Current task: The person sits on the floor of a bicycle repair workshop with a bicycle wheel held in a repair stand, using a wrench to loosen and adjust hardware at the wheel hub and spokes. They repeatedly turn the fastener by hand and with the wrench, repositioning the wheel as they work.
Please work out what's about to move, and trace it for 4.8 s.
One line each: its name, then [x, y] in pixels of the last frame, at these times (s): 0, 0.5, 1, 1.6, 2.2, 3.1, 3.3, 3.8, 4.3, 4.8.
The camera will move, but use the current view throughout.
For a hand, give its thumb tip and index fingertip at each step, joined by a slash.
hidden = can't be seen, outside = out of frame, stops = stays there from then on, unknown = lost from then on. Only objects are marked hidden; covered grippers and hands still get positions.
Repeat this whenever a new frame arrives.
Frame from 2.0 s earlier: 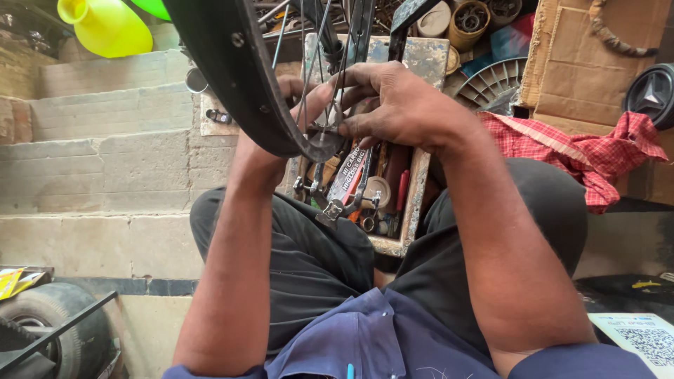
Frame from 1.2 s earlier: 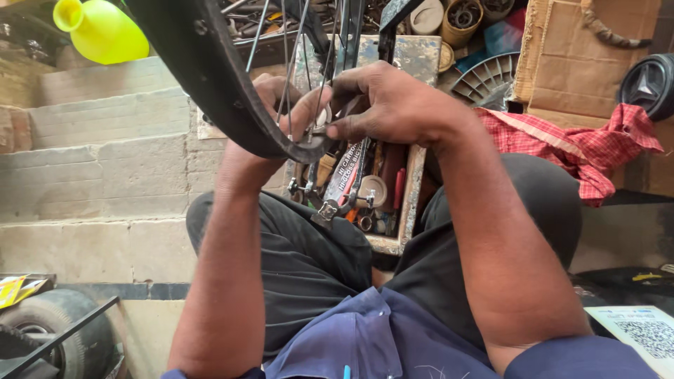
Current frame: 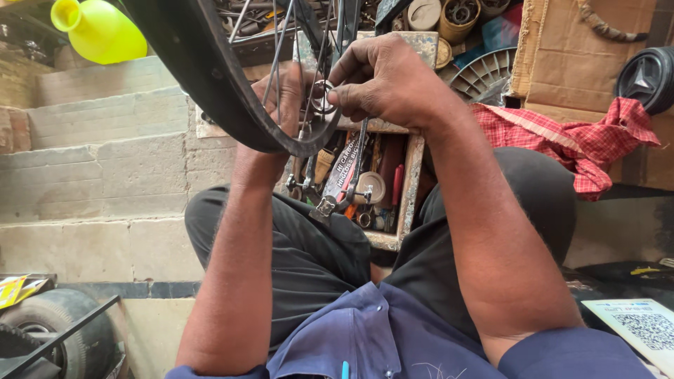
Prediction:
black spoked bicycle wheel: [226, 74] [232, 81] [232, 79] [237, 64] [241, 80] [240, 87] [247, 89] [247, 93] stops
round metal spoke wrench: [322, 97] [319, 103] [319, 107] [318, 114] [327, 79] [322, 106] [318, 113] [322, 112] [314, 113] [321, 105]
left hand: [296, 64]/[321, 81] [305, 71]/[318, 84] [303, 69]/[309, 83] [320, 101]/[307, 103] [295, 85]/[293, 63] [308, 90]/[307, 83] [317, 88]/[312, 81] [321, 96]/[330, 86] [304, 98]/[304, 87] [320, 104]/[315, 97]
right hand: [331, 98]/[334, 86] [322, 116]/[329, 108] [323, 115]/[329, 115] [329, 127]/[325, 106] [332, 82]/[326, 73] [327, 109]/[329, 57] [323, 126]/[323, 65] [331, 102]/[329, 63] [326, 109]/[326, 83] [328, 108]/[326, 82]

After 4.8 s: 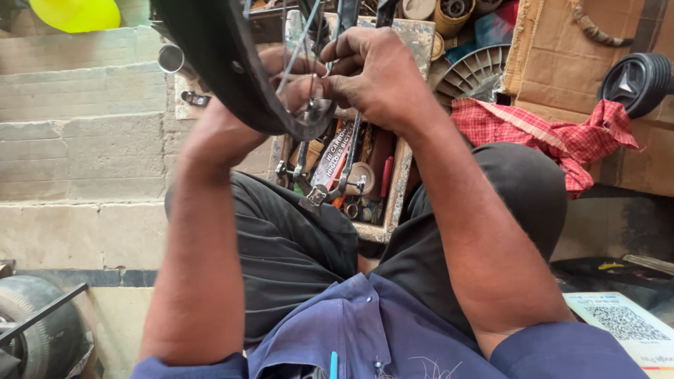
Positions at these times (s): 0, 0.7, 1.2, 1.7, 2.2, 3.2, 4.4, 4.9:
black spoked bicycle wheel: [232, 65] [225, 66] [224, 69] [231, 75] [232, 75] [239, 78] [281, 93] [277, 88]
round metal spoke wrench: [319, 86] [329, 56] [323, 77] [323, 84] [323, 83] [324, 84] [320, 81] hidden
left hand: [321, 84]/[314, 76] [289, 57]/[280, 31] [289, 26]/[327, 53] [307, 39]/[312, 56] [320, 38]/[319, 50] [306, 35]/[318, 47] [156, 20]/[160, 4] unknown
right hand: [325, 90]/[323, 61] [335, 60]/[334, 24] [326, 82]/[328, 70] [331, 87]/[323, 64] [330, 88]/[322, 74] [329, 93]/[325, 81] [283, 82]/[287, 67] unknown

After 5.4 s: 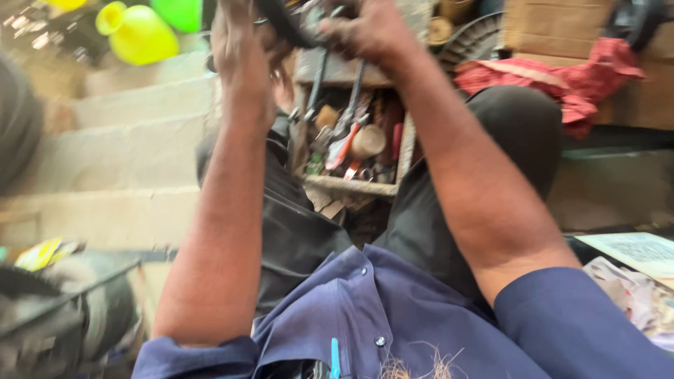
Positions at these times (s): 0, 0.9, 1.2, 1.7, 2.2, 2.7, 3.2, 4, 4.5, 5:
black spoked bicycle wheel: [284, 21] [249, 1] [246, 3] [240, 8] [234, 14] [257, 23] [244, 29] [235, 25] [241, 22] [247, 21]
round metal spoke wrench: hidden [330, 24] [324, 30] [325, 30] [322, 39] [328, 35] [323, 42] [322, 40] [320, 36] [327, 40]
right hand: [300, 15]/[305, 11] [337, 16]/[336, 3] [332, 35]/[330, 21] [331, 41]/[334, 34] [323, 42]/[326, 40] [333, 38]/[327, 28] [333, 42]/[333, 40] [334, 42]/[332, 42] [327, 41]/[328, 37] [327, 41]/[331, 39]

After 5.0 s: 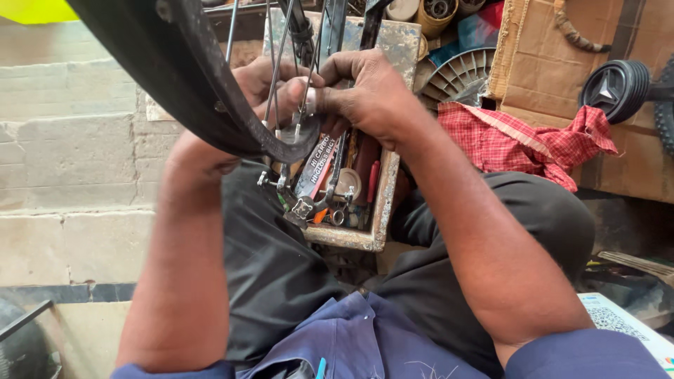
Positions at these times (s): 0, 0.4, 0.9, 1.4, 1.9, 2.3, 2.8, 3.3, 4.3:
black spoked bicycle wheel: [200, 78] [183, 77] [191, 81] [191, 84] [207, 84] [206, 84] [204, 83] [218, 91] [206, 86]
round metal spoke wrench: [309, 100] [307, 90] [319, 80] [318, 82] [314, 99] [313, 94] [312, 72] [307, 90] [311, 95]
left hand: [302, 88]/[302, 79] [293, 80]/[290, 56] [294, 56]/[313, 63] [302, 62]/[320, 61] [319, 77]/[302, 77] [327, 81]/[303, 66] [295, 57]/[295, 34] [301, 63]/[314, 69] [302, 72]/[305, 47]
right hand: [309, 99]/[310, 89] [318, 81]/[318, 75] [324, 88]/[332, 69] [319, 99]/[331, 90] [324, 115]/[309, 89] [320, 105]/[311, 78] [323, 76]/[320, 50] [306, 99]/[309, 70] [317, 91]/[315, 65]

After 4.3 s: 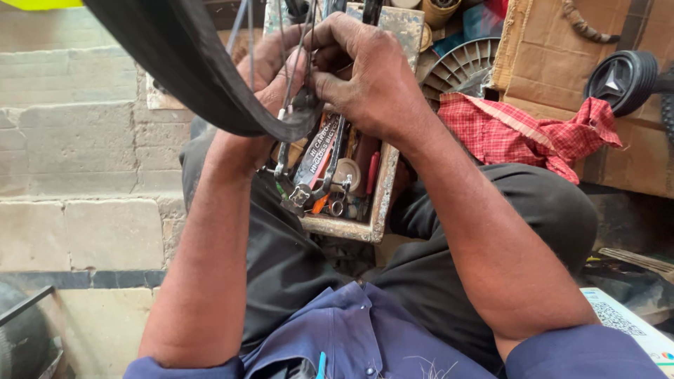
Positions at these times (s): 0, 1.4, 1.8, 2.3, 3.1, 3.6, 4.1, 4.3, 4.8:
black spoked bicycle wheel: [200, 67] [209, 72] [214, 76] [229, 76] [229, 76] [210, 74] [218, 80] [210, 80] [223, 80]
round metal spoke wrench: [307, 79] [317, 72] [313, 77] [314, 77] [319, 80] [310, 64] [307, 73] [304, 76] [304, 78]
left hand: [298, 54]/[302, 29] [281, 32]/[308, 43] [293, 46]/[306, 48] [332, 72]/[305, 69] [338, 65]/[308, 53] [296, 55]/[292, 38] [291, 40]/[301, 61] [291, 42]/[295, 59] [305, 62]/[307, 66]
right hand: [314, 75]/[311, 48] [312, 72]/[312, 53] [317, 82]/[318, 61] [320, 87]/[309, 61] [319, 97]/[306, 68] [331, 56]/[329, 49] [312, 86]/[325, 80] [318, 82]/[326, 71] [309, 82]/[310, 71]

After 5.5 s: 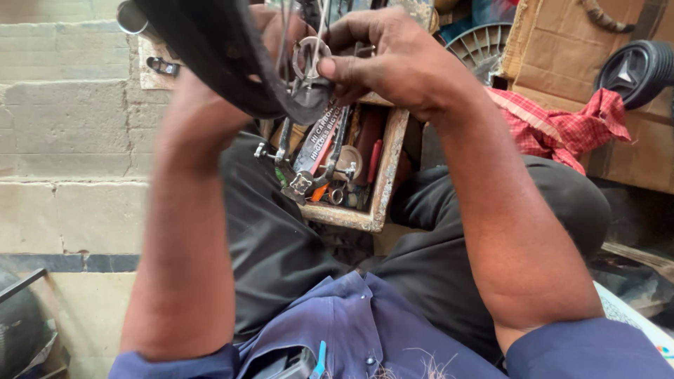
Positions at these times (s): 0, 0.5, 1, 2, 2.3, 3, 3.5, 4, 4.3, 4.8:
black spoked bicycle wheel: [226, 59] [225, 59] [231, 60] [247, 52] [245, 55] [228, 44] outside outside outside outside
round metal spoke wrench: [311, 59] [329, 45] [327, 51] [328, 68] [324, 45] [321, 48] [337, 33] [353, 17] [363, 8] [338, 57]
left hand: [310, 42]/[295, 46] [304, 44]/[297, 11] [300, 17]/[318, 23] [338, 51]/[304, 45] [295, 26]/[304, 33] [304, 19]/[310, 17] [317, 37]/[320, 18] [320, 37]/[313, 20] [324, 46]/outside [337, 76]/[321, 49]
right hand: [326, 72]/[323, 57] [335, 39]/[334, 29] [332, 59]/[321, 30] [328, 70]/[322, 52] [336, 44]/[333, 19] [326, 50]/[324, 22] [339, 75]/[329, 44] [339, 68]/[333, 49] [351, 16]/outside [342, 64]/[339, 45]

